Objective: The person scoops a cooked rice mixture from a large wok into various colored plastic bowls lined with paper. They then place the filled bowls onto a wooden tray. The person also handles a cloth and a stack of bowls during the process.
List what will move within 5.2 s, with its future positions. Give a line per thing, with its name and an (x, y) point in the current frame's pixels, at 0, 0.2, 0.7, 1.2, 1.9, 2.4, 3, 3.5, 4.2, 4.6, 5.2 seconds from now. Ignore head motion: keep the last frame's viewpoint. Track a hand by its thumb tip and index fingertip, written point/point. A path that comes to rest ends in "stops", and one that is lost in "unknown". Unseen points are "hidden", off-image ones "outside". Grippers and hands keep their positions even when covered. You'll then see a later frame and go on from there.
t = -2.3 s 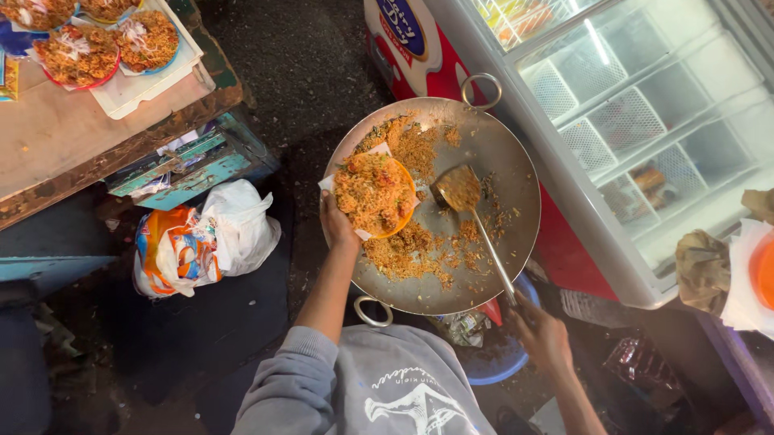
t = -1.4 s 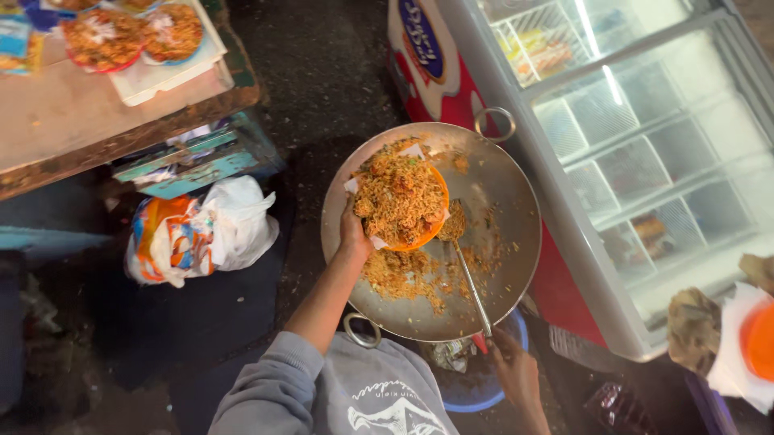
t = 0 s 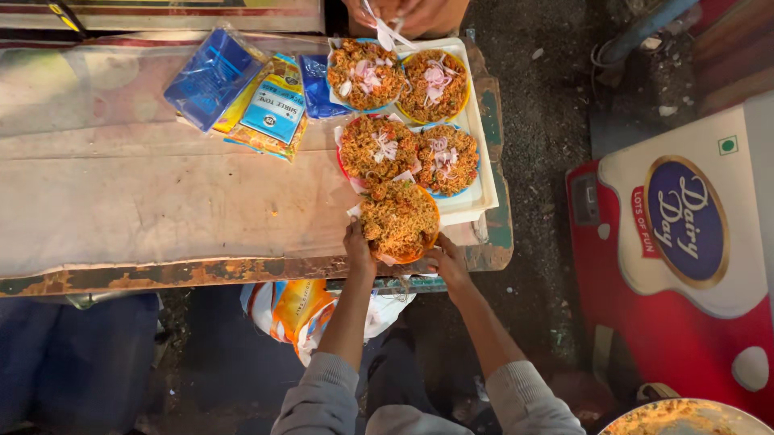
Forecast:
orange plastic bowl of rice: (400, 222) (398, 212) (408, 205) (408, 198) (487, 418) stops
left hand: (352, 218)/(363, 213) (352, 215)/(361, 209) (361, 210)/(363, 206) (351, 204)/(361, 196) (384, 249)/(390, 242) outside outside outside outside outside outside
right hand: (431, 248)/(432, 233) (427, 245)/(429, 230) (436, 242)/(443, 227) (432, 238)/(438, 223) (480, 275)/(483, 262) outside outside outside outside outside outside

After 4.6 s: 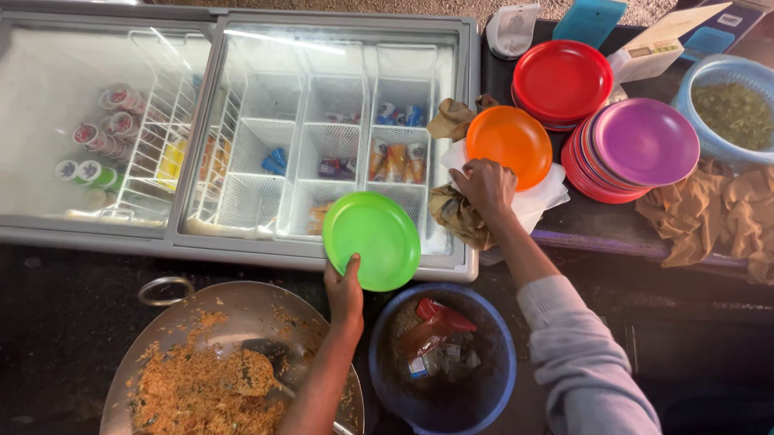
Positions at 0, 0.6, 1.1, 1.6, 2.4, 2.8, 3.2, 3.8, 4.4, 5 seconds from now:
green plastic bowl: (371, 240) (382, 265) (341, 321) outside outside (255, 356) (214, 378) (207, 412) (258, 356) (263, 363)
long metal spatula: (296, 396) (296, 396) (296, 396) (304, 399) (272, 403) (287, 377) (328, 410) outside outside outside
white paper liner sheet: hidden (466, 179) (311, 355) outside outside (231, 384) (190, 408) outside (231, 393) (233, 404)
left hand: (355, 254)/(350, 242) (354, 282)/(326, 253) (291, 374)/(263, 344) outside outside outside/(200, 415) outside outside outside/(199, 411) outside/(195, 417)
right hand: (454, 175)/(467, 173) (457, 188)/(461, 179) (355, 359)/(369, 308) (386, 415)/(382, 380) (356, 395)/(342, 371) (405, 385)/(378, 362) (400, 391)/(390, 370) outside/(359, 421) outside/(396, 428) outside

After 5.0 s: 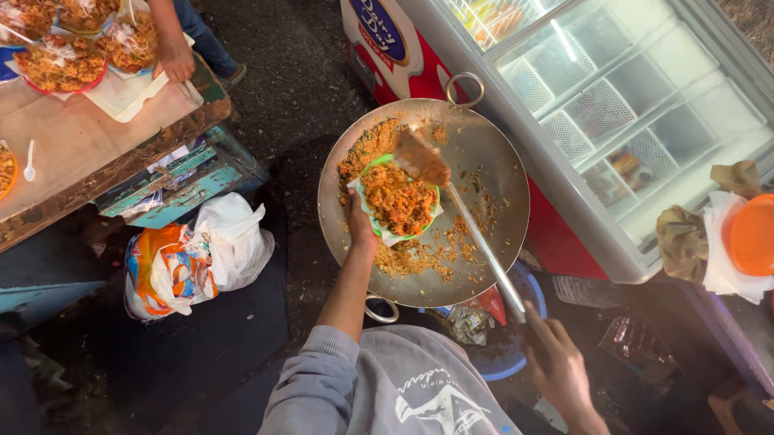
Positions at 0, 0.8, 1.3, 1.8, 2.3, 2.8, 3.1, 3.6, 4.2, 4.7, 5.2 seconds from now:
green plastic bowl: (398, 198) (383, 191) (315, 210) (357, 192) (315, 203) (314, 208) (375, 200) (328, 197) (344, 201) (343, 209) (339, 207)
long metal spatula: (476, 239) (504, 220) (436, 206) (472, 213) (487, 200) (447, 209) (478, 208) (482, 226) (464, 212) (459, 227) (458, 219)
white paper liner sheet: (395, 201) (381, 194) (314, 213) (355, 194) (314, 206) (312, 212) (374, 201) (327, 200) (343, 204) (341, 212) (337, 210)
left hand: (350, 191)/(360, 184) (333, 197)/(346, 183) (260, 222)/(277, 202) (310, 204)/(323, 188) (262, 220)/(277, 200) (262, 226)/(272, 212) (328, 206)/(340, 188) (274, 207)/(288, 194) (291, 208)/(304, 195) (291, 219)/(308, 201) (286, 215)/(299, 205)
right hand: (523, 342)/(529, 302) (535, 304)/(544, 272) (467, 250)/(468, 234) (524, 287)/(525, 258) (526, 245)/(526, 224) (498, 261)/(494, 239) (522, 276)/(525, 252) (524, 276)/(525, 255) (517, 292)/(516, 264) (494, 276)/(496, 260) (506, 289)/(509, 266)

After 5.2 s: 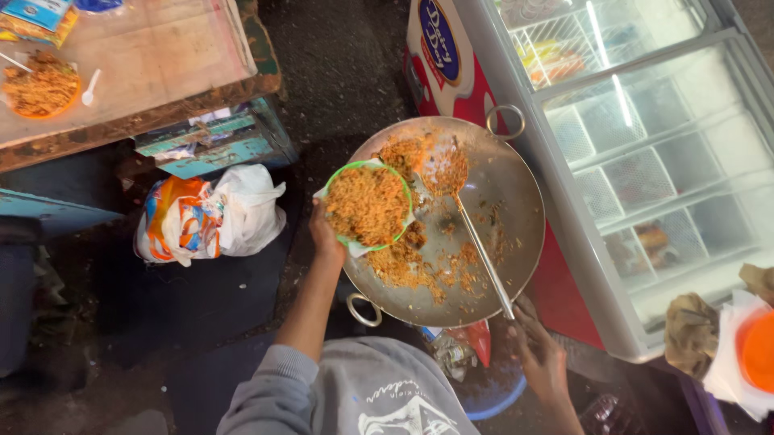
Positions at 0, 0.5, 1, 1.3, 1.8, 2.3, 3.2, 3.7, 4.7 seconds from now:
green plastic bowl: (366, 205) (357, 205) (348, 210) (392, 204) (329, 188) (313, 195) (327, 196) (344, 188) (201, 103)
long metal spatula: (479, 248) (478, 270) (471, 257) (495, 254) (467, 257) (450, 248) (396, 277) (450, 301) (375, 212)
white paper liner sheet: (364, 208) (354, 207) (346, 212) (389, 206) (328, 191) (312, 198) (325, 197) (342, 190) (200, 103)
left hand: (315, 199)/(330, 193) (305, 200)/(323, 189) (296, 205)/(314, 194) (342, 195)/(354, 188) (275, 191)/(296, 176) (260, 204)/(281, 186) (275, 190)/(298, 180) (294, 181)/(316, 172) (165, 114)/(178, 108)
right hand: (509, 330)/(517, 308) (514, 336)/(518, 318) (503, 329)/(507, 310) (531, 355)/(539, 333) (480, 324)/(489, 300) (471, 328)/(478, 297) (417, 355)/(426, 326) (436, 362)/(459, 351) (243, 98)/(245, 100)

